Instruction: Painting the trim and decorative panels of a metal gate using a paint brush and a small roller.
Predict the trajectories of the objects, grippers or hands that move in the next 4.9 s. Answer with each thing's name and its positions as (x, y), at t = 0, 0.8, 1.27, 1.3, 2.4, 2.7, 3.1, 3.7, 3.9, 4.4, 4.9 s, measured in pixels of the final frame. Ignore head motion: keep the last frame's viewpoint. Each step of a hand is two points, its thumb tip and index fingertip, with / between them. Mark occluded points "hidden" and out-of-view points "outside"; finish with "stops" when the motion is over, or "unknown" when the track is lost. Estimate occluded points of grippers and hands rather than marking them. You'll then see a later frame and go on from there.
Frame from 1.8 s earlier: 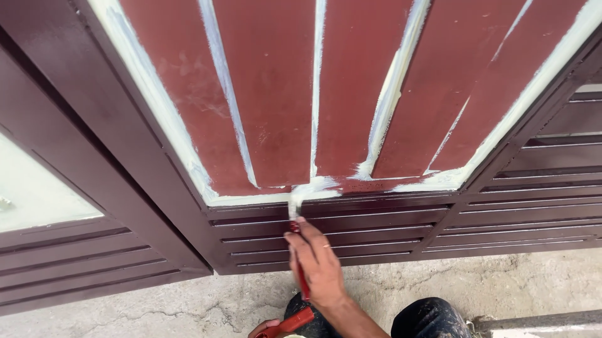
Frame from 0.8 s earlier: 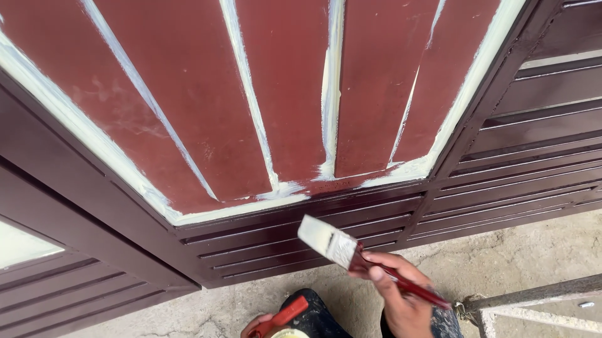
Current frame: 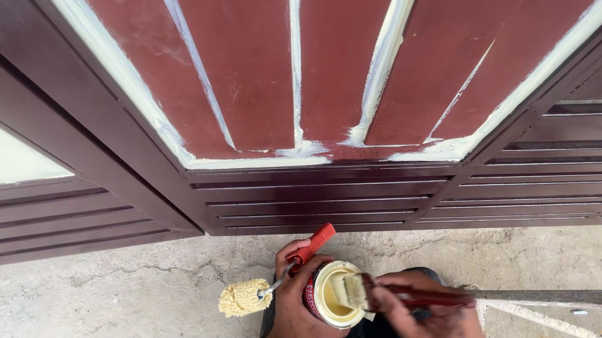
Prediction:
paint brush with dark red handle: (388, 295) (392, 320) (406, 298) (410, 298) (388, 202) (411, 204) (338, 212) (365, 190) (357, 208) (335, 201) (351, 189)
small paint roller with red-orange handle: (282, 274) (281, 270) (285, 265) (285, 265) (285, 288) (265, 297) (263, 305) (269, 315) (269, 316) (276, 318) (277, 317)
small red can of cream paint: (335, 295) (332, 285) (333, 284) (333, 284) (331, 309) (307, 310) (307, 316) (320, 328) (320, 331) (325, 334) (326, 334)
left hand: (356, 311)/(332, 265) (355, 305)/(331, 261) (354, 305)/(335, 263) (355, 305)/(336, 263) (324, 304)/(322, 285) (299, 301)/(300, 292) (295, 304)/(293, 297) (313, 325)/(310, 306) (314, 328)/(313, 310) (320, 332)/(319, 312) (322, 332)/(320, 312)
right hand: (374, 301)/(373, 291) (412, 331)/(408, 318) (428, 294)/(419, 289) (431, 294)/(422, 290) (403, 211)/(405, 201) (406, 206)/(410, 199) (336, 218)/(336, 209) (374, 211)/(358, 199) (367, 215)/(353, 203) (349, 213)/(335, 201) (361, 204)/(342, 189)

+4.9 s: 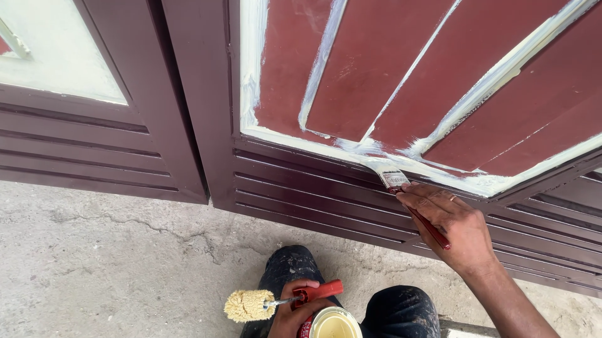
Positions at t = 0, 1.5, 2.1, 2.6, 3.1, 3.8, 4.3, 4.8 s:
paint brush with dark red handle: (406, 197) (397, 198) (422, 205) (444, 213) (465, 219) (486, 227) (494, 231) (461, 215)
right hand: (411, 214)/(400, 195) (400, 209)/(393, 194) (425, 217)/(419, 201) (443, 226)/(440, 209) (464, 230)/(463, 213) (484, 237)/(484, 222) (492, 242)/(493, 227) (462, 226)/(460, 214)

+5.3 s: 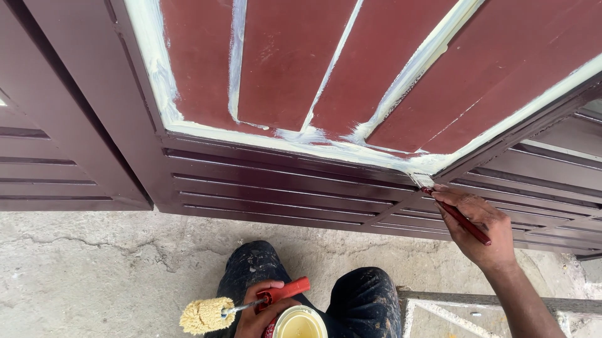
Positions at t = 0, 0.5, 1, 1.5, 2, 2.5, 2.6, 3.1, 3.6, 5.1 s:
paint brush with dark red handle: (444, 202) (456, 209) (424, 284) (390, 325) (425, 306) outside outside (405, 333) hidden hidden
small paint roller with red-orange handle: (247, 305) (249, 303) (263, 269) (261, 261) (256, 261) (247, 261) (234, 262) (228, 283) (263, 288) (318, 286)
small red can of cream paint: (297, 327) (299, 322) (312, 299) (314, 280) (304, 288) (268, 291) (255, 291) (274, 299) (299, 309) (258, 280)
left hand: (294, 323)/(294, 306) (295, 317)/(294, 303) (319, 311)/(311, 272) (333, 303)/(316, 254) (314, 303)/(304, 261) (256, 274)/(261, 263) (239, 257)/(252, 262) (232, 286)/(241, 278) (296, 298)/(296, 287) (278, 304)/(248, 240)
right hand: (440, 209)/(438, 196) (451, 218)/(455, 207) (452, 291)/(449, 283) outside/(393, 336) (430, 329)/(432, 312) outside outside (417, 319)/(415, 328) (398, 303)/(393, 293) (345, 310)/(340, 286)

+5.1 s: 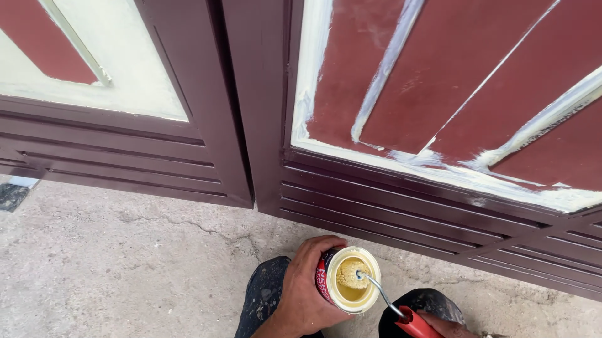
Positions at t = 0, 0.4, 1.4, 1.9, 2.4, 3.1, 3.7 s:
small paint roller with red-orange handle: (388, 303) (365, 294) (315, 275) (351, 305) (395, 319) (439, 301) (425, 292)
small red can of cream paint: (348, 280) (320, 270) (286, 264) (339, 284) (372, 299) (414, 285) (396, 273)
left hand: (366, 306)/(341, 243) (342, 289)/(311, 231) (303, 267)/(272, 233) (351, 296)/(333, 254) (379, 321)/(361, 270) (421, 313)/(401, 255) (420, 304)/(389, 248)
right hand: (418, 334)/(413, 308) (388, 325)/(391, 292) (333, 308)/(340, 280) outside/(379, 312) outside/(425, 329) (474, 334)/(470, 298) (464, 323)/(462, 297)

